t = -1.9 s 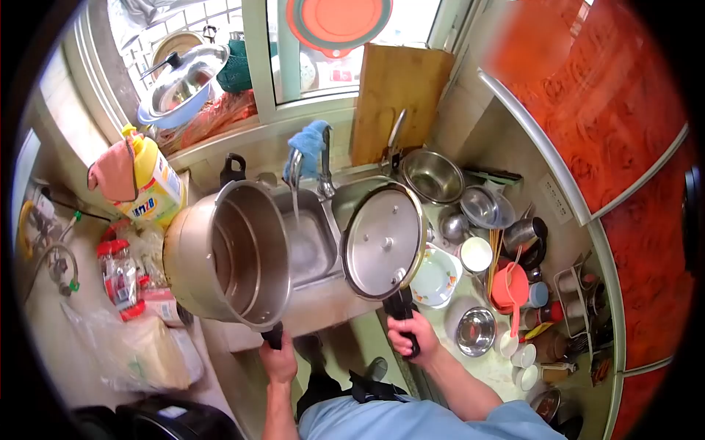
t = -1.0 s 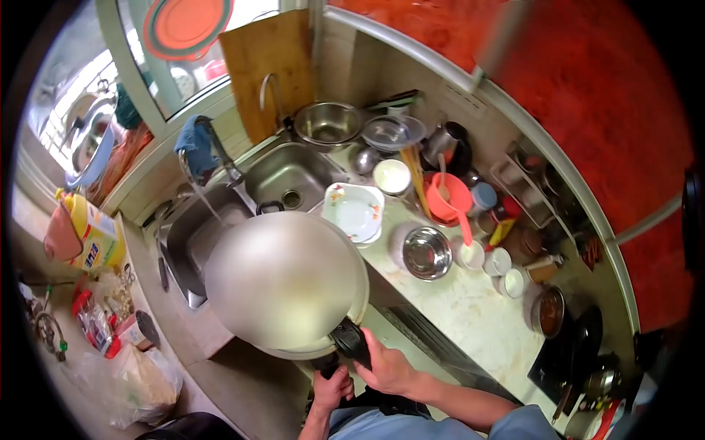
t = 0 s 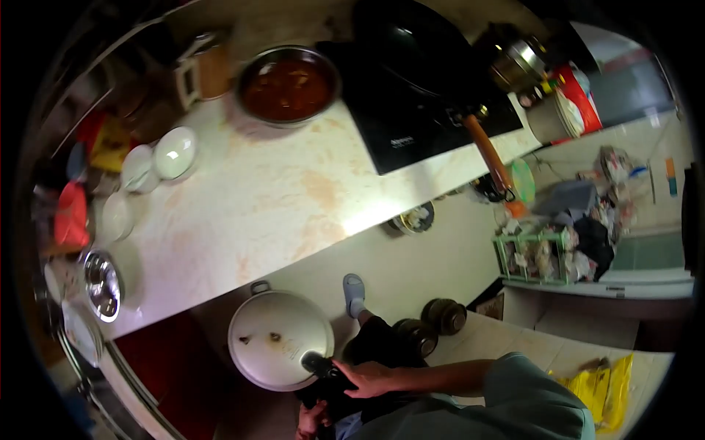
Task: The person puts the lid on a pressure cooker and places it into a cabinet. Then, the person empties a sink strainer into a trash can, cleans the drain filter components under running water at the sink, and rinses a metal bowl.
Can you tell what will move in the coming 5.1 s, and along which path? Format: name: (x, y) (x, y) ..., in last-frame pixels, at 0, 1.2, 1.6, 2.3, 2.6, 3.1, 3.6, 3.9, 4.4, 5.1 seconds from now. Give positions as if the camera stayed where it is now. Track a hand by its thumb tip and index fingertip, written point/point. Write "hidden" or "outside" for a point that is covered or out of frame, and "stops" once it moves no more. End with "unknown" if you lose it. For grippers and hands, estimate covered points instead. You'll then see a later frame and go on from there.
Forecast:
metal pressure cooker pot: (284, 343) (405, 228) (396, 204) (395, 198) hidden hidden hidden hidden hidden hidden
pressure cooker lid with black handle: (278, 340) (401, 216) (391, 194) (393, 192) hidden hidden hidden hidden hidden hidden
left hand: (319, 402)/(324, 410) (360, 260)/(354, 257) (361, 223)/(354, 223) (332, 315)/(327, 314) (268, 372)/(260, 368) (132, 426)/(133, 421) outside (136, 406)/(130, 401) (149, 420)/(148, 421) (137, 420)/(136, 419)
right hand: (347, 392)/(335, 356) (379, 255)/(381, 254) (371, 218)/(376, 219) (366, 274)/(369, 272) (342, 315)/(340, 310) (191, 400)/(193, 393) (111, 399)/(105, 392) (115, 400)/(106, 390) stops

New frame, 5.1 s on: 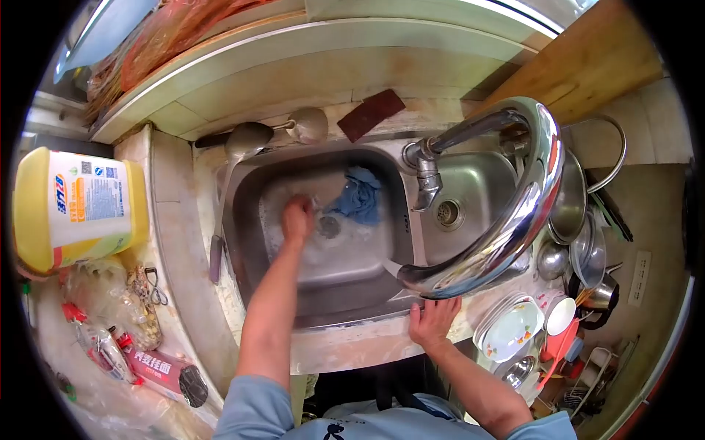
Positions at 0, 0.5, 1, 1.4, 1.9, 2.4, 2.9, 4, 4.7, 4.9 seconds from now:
left hand: (306, 203)/(305, 198) (334, 235)/(333, 224) (328, 233)/(330, 223) (328, 233)/(326, 219) (330, 235)/(325, 221) (328, 235)/(326, 221) (328, 234)/(328, 221) (333, 233)/(329, 220) (328, 228)/(325, 226) (328, 226)/(325, 224)
right hand: (415, 307)/(427, 288) (414, 307)/(427, 288) (414, 308)/(426, 288) (414, 308)/(427, 288) (415, 306)/(428, 287) (366, 246)/(373, 240) (337, 229)/(337, 225) (372, 229)/(374, 226) (408, 218)/(425, 202) (395, 219)/(423, 202)

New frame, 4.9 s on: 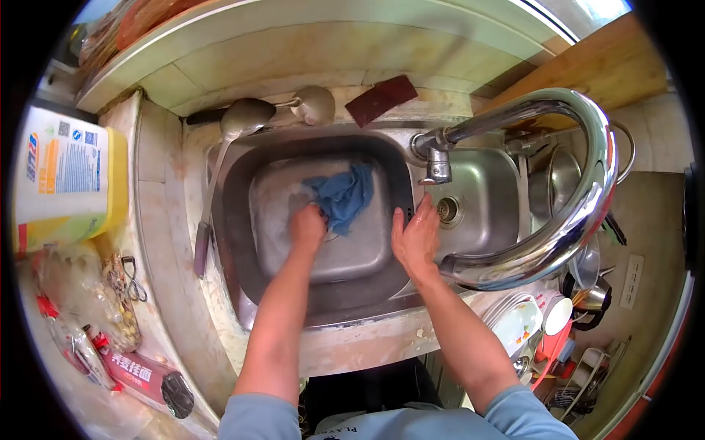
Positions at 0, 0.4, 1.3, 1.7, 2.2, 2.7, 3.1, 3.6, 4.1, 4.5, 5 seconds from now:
blue dishcloth: (343, 196) (343, 198) (383, 220) (339, 253) (279, 173) (379, 188) (284, 181) (311, 236) (311, 266) (307, 249) (296, 240)
left hand: (323, 218)/(319, 216) (325, 198)/(316, 187) (382, 235)/(382, 219) (341, 260)/(335, 248) (289, 176)/(276, 169) (371, 193)/(368, 181) (287, 190)/(272, 174) (286, 222)/(292, 220) (302, 262)/(299, 252) (295, 227)/(307, 230) (280, 229)/(299, 217)
right hand: (400, 212)/(430, 196) (406, 211)/(430, 194) (402, 211)/(430, 192) (404, 210)/(430, 194) (404, 210)/(429, 194) (400, 209)/(428, 193) (401, 209)/(428, 195) (400, 211)/(426, 196) (332, 234)/(321, 240) (308, 245)/(313, 252) (296, 253)/(292, 232)

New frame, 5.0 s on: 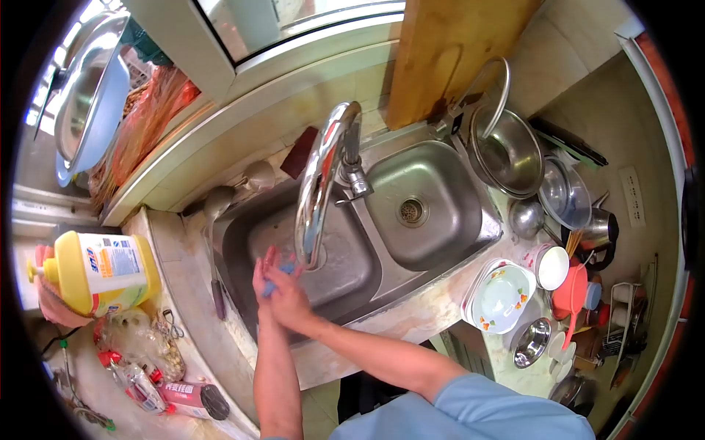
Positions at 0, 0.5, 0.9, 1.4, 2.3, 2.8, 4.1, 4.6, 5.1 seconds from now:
blue dishcloth: (280, 275) (290, 276) (298, 277) (269, 287) (356, 250) (356, 252) (361, 253) (361, 253) (353, 245)
small metal sink strainer: (309, 254) (309, 254) (309, 254) (309, 254) (309, 254) (309, 254) (309, 254) (309, 253) (295, 273)
left hand: (261, 270)/(272, 258) (280, 259)/(284, 256) (282, 257)/(294, 258) (266, 269)/(286, 263) (301, 251)/(300, 232) (305, 260)/(302, 246) (318, 287)/(318, 286) (311, 258)/(304, 256) (298, 279)/(292, 278)
right hand: (273, 282)/(268, 269) (282, 262)/(285, 260) (302, 249)/(287, 262) (280, 278)/(280, 274) (353, 252)/(356, 246) (351, 250)/(352, 244) (355, 249)/(357, 244) (357, 249)/(360, 243) (356, 250)/(351, 237)

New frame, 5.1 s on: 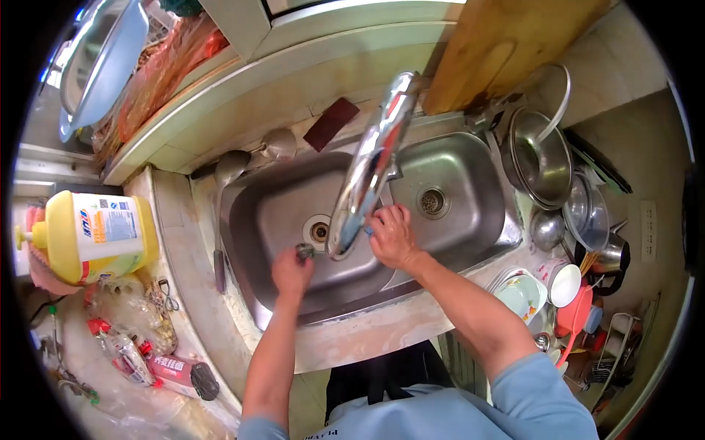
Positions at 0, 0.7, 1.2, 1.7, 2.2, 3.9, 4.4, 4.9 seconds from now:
blue dishcloth: (370, 230) (397, 234) (389, 231) stops
small metal sink strainer: (304, 252) (309, 275) (346, 288) (431, 342) (462, 438) hidden hidden (443, 422)
left hand: (308, 258)/(301, 256) (315, 284)/(306, 280) (354, 303)/(344, 294) (413, 329)/(422, 317) (471, 412)/(475, 405) unknown
right hand: (375, 237)/(372, 222) (429, 233)/(434, 228) (398, 257)/(390, 252) (462, 343)/(444, 335) outside unknown

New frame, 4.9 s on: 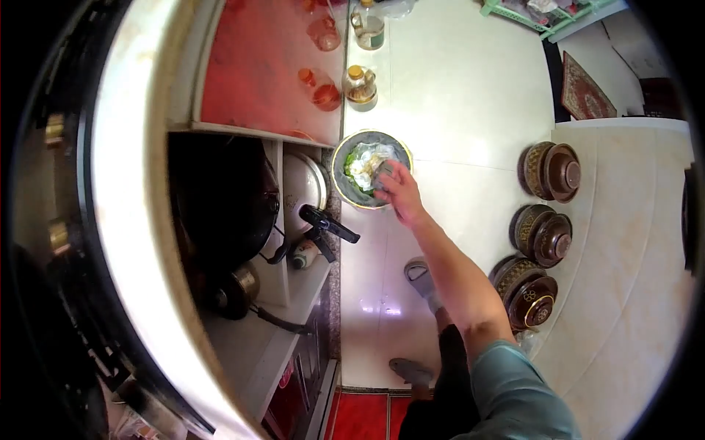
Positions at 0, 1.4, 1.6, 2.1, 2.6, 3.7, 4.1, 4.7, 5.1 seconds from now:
small metal sink strainer: (384, 175) outside outside outside outside stops
right hand: (392, 181)/(387, 167) outside outside outside outside outside outside outside outside

